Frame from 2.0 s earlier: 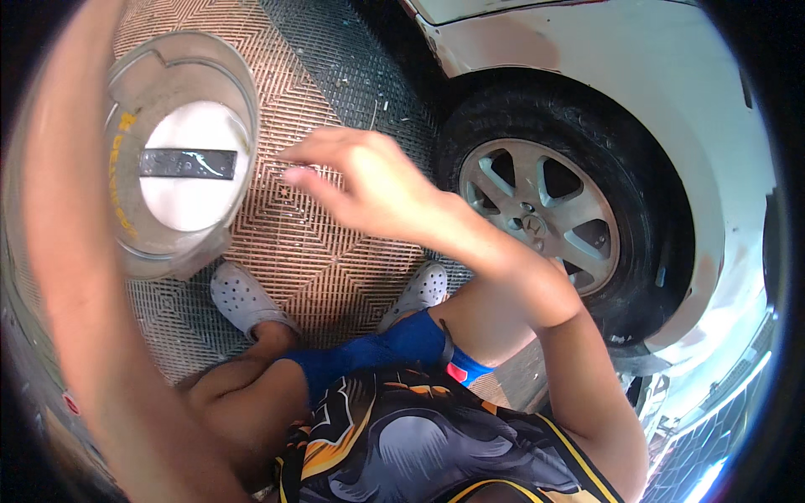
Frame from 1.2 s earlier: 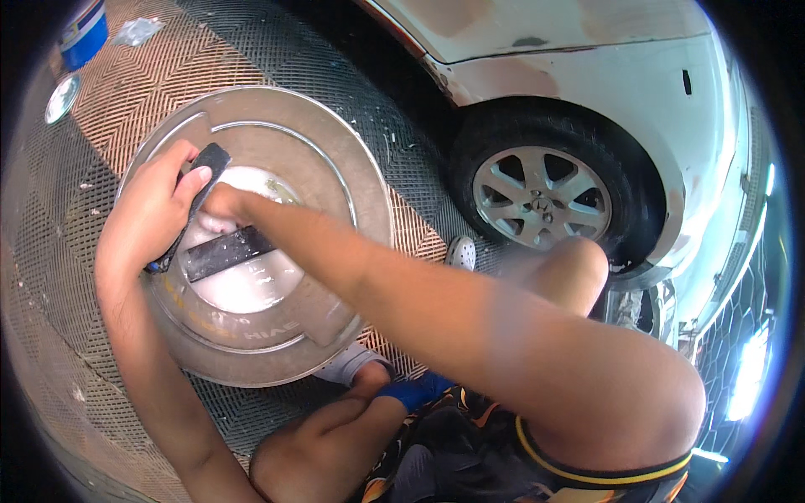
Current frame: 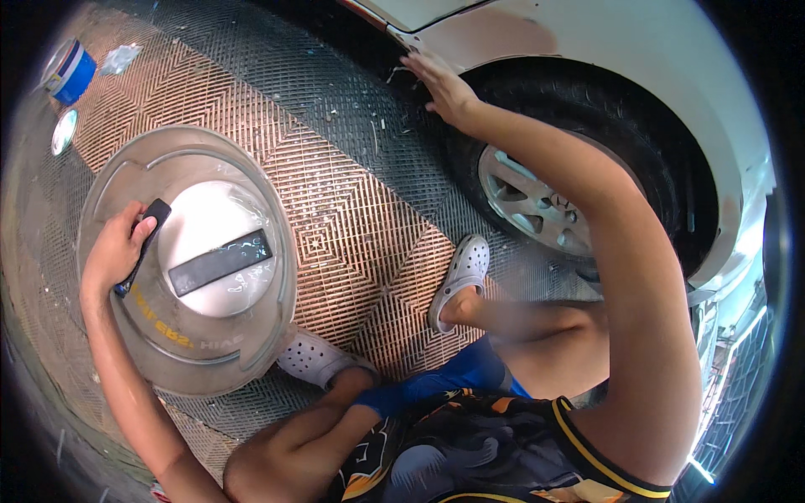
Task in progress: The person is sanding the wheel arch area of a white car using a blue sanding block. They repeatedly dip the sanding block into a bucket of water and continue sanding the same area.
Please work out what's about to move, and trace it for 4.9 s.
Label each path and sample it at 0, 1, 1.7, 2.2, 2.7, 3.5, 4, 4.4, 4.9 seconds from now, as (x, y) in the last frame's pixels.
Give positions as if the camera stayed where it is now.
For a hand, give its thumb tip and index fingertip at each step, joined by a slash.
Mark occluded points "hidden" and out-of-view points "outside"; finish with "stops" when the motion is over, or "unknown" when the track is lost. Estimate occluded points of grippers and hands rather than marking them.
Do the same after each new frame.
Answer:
blue sanding block: (141, 245) (202, 228) (177, 219) (165, 213) (167, 207) (177, 200) (172, 200) (173, 199) (172, 189)
olive and black sandpaper sheet: (151, 224) (214, 216) (189, 206) (174, 195) (176, 190) (181, 193) (181, 191) (181, 189) (189, 172)
left hand: (147, 223)/(142, 216) (218, 227)/(210, 201) (190, 220)/(182, 202) (177, 208)/(162, 198) (176, 205)/(165, 192) (184, 201)/(177, 187) (182, 200)/(174, 189) (185, 197)/(179, 183) (193, 184)/(198, 140)
right hand: (431, 104)/(414, 70) (441, 106)/(420, 75) (417, 168)/(404, 147) (209, 241)/(196, 215) (212, 221)/(211, 210) (223, 243)/(208, 230) (221, 231)/(223, 211) (231, 222)/(228, 214) (170, 167)/(185, 189)

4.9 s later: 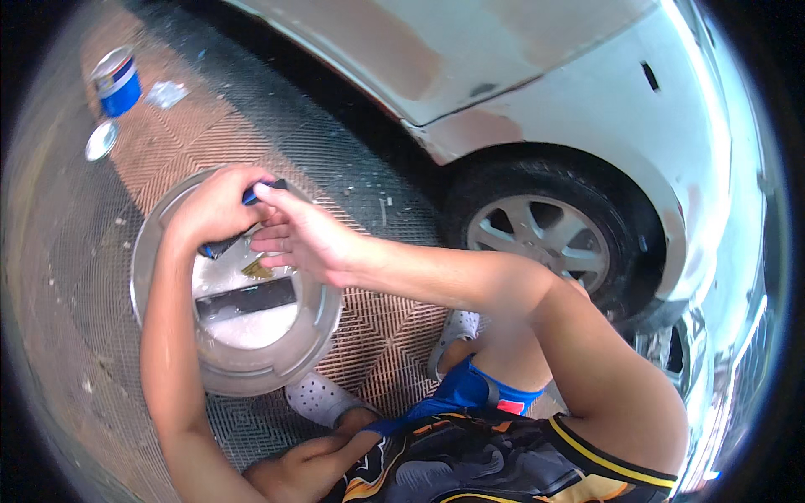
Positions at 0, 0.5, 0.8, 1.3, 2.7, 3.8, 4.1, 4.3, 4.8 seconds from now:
blue sanding block: (244, 214) (254, 179) (205, 157) (159, 136) (170, 144) hidden hidden hidden hidden
olive and black sandpaper sheet: (262, 204) (284, 202) (258, 185) (217, 308) (217, 308) (217, 308) (217, 308) (225, 306) (224, 270)
olive and black sandpaper sheet: hidden hidden hidden hidden (253, 258) (218, 228) stops
left hand: (261, 215)/(267, 183) (266, 187)/(252, 137) (215, 159)/(200, 127) (175, 142)/(144, 107) (172, 131)/(132, 103) (166, 128)/(124, 107) (168, 127)/(126, 106) (166, 127)/(125, 107) (166, 124)/(133, 110)
right hand: (262, 192)/(250, 218) (288, 161)/(271, 171) (273, 171)/(252, 180) (248, 286)/(236, 272) (265, 250)/(267, 246) (246, 216)/(240, 198) (265, 276)/(258, 279) (272, 335)/(267, 340) (264, 304)/(259, 302)

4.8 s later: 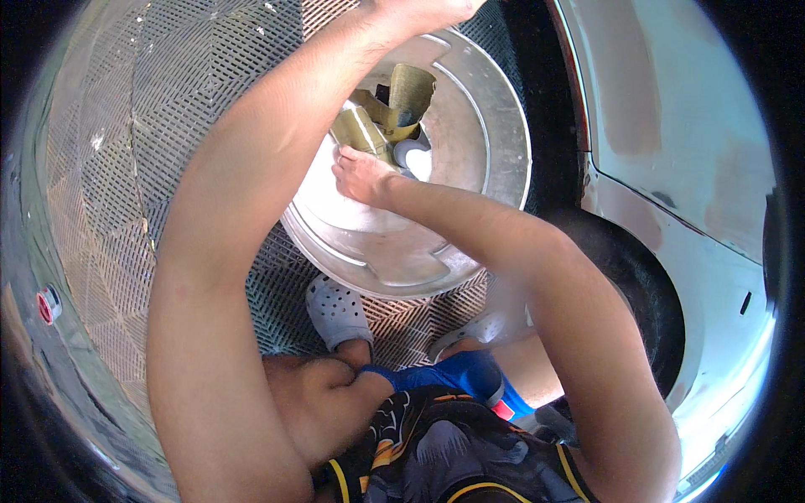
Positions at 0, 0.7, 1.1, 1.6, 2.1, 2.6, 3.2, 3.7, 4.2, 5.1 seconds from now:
blue sanding block: hidden hidden hidden hidden (545, 16) (553, 122) (558, 127) (562, 137) (592, 179) (607, 199)
olive and black sandpaper sheet: (358, 132) (348, 126) (382, 128) (447, 135) (543, 157) (604, 209) (618, 221) (607, 201) (634, 229) (659, 248)
left hand: outside outside outside outside (554, 58)/(543, 3) (567, 144)/(573, 108) (577, 149)/(576, 114) (591, 143)/(573, 113) (595, 198)/(603, 150) (617, 146)/(605, 125)
right hand: (358, 189)/(352, 183) (348, 176)/(328, 151) (389, 146)/(373, 129) (331, 187)/(332, 176) (537, 115)/(525, 87) (585, 173)/(598, 140) (567, 211)/(579, 196) (562, 196)/(570, 185) (597, 200)/(589, 179) (633, 204)/(618, 172)

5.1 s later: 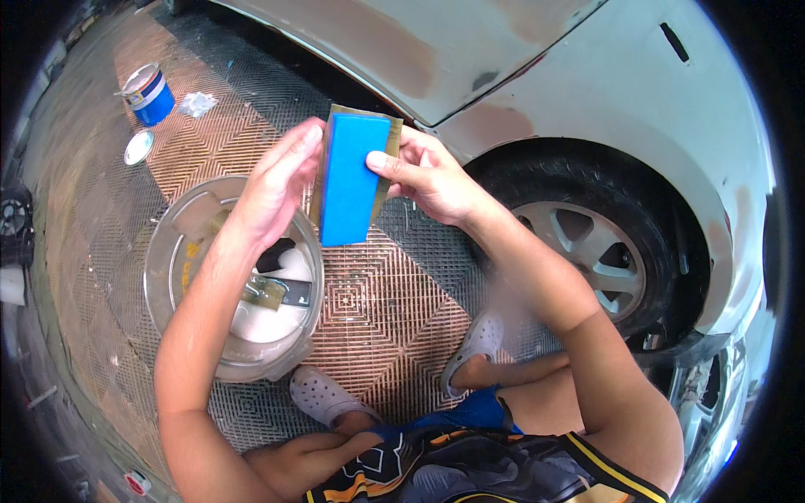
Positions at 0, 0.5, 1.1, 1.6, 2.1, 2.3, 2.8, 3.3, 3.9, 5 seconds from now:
blue sanding block: (353, 176) (288, 112) (291, 277) (255, 285) (500, 134) (492, 129) (487, 130) (486, 130) (452, 148) (488, 135)
olive and black sandpaper sheet: (381, 170) (299, 99) (296, 285) (267, 267) (503, 123) (493, 115) (482, 110) (478, 112) (451, 136) (482, 120)
left hand: (311, 133)/(319, 118) (295, 174)/(250, 116) (280, 298)/(291, 272) (258, 274)/(256, 253) (500, 118)/(469, 95) (497, 111)/(470, 95) (499, 116)/(475, 102) (488, 113)/(463, 103) (447, 131)/(424, 127) (498, 121)/(470, 105)
right hand: (371, 152)/(356, 138) (288, 124)/(282, 126) (340, 260)/(321, 236) (540, 158)/(535, 146) (560, 113)/(538, 102) (560, 113)/(535, 107) (572, 112)/(542, 106) (575, 114)/(541, 107) stops

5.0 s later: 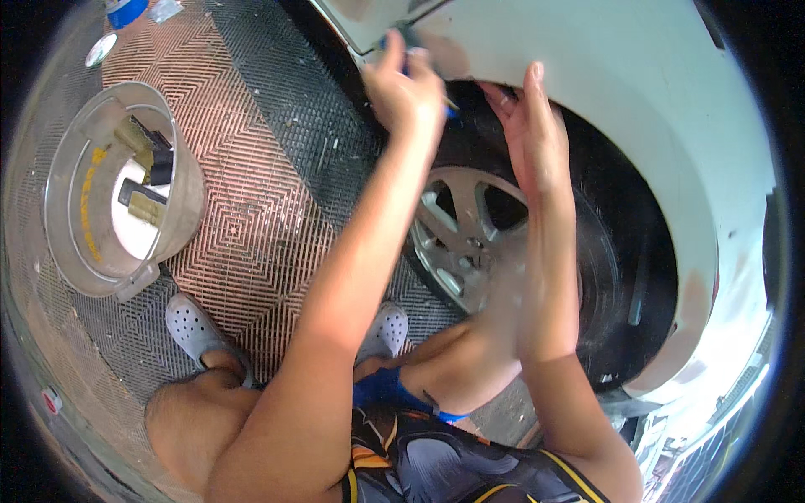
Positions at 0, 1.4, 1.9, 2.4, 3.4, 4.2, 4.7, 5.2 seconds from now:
blue sanding block: (419, 70) (387, 85) (389, 74) (470, 60) (423, 89) (401, 95) (390, 81) (444, 54)
olive and black sandpaper sheet: (416, 50) (388, 73) (387, 54) (489, 48) (425, 71) (403, 78) (387, 63) (461, 45)
left hand: (437, 56)/(407, 32) (388, 64)/(369, 50) (402, 52)/(376, 36) (470, 61)/(442, 27) (414, 76)/(388, 57) (392, 83)/(367, 67) (406, 57)/(379, 44) (464, 66)/(438, 28)

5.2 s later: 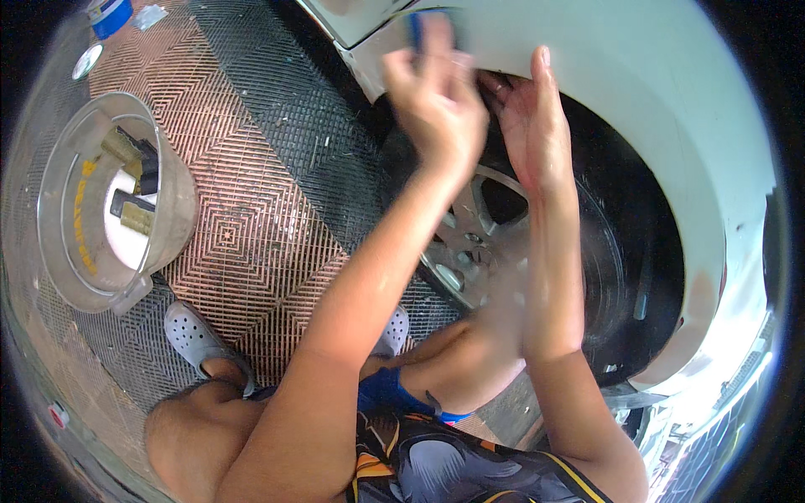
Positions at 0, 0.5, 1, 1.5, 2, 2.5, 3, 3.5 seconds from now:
blue sanding block: (435, 45) (437, 24) (420, 36) (408, 50) (372, 71) (433, 55) (367, 66) (362, 76)
olive and black sandpaper sheet: (453, 35) (458, 18) (435, 26) (413, 30) (374, 53) (442, 38) (367, 52) (361, 58)
left hand: (457, 57)/(428, 18) (455, 42)/(420, 7) (454, 44)/(418, 9) (448, 49)/(418, 19) (380, 60)/(358, 47) (436, 50)/(406, 23) (409, 59)/(378, 37) (376, 64)/(350, 50)

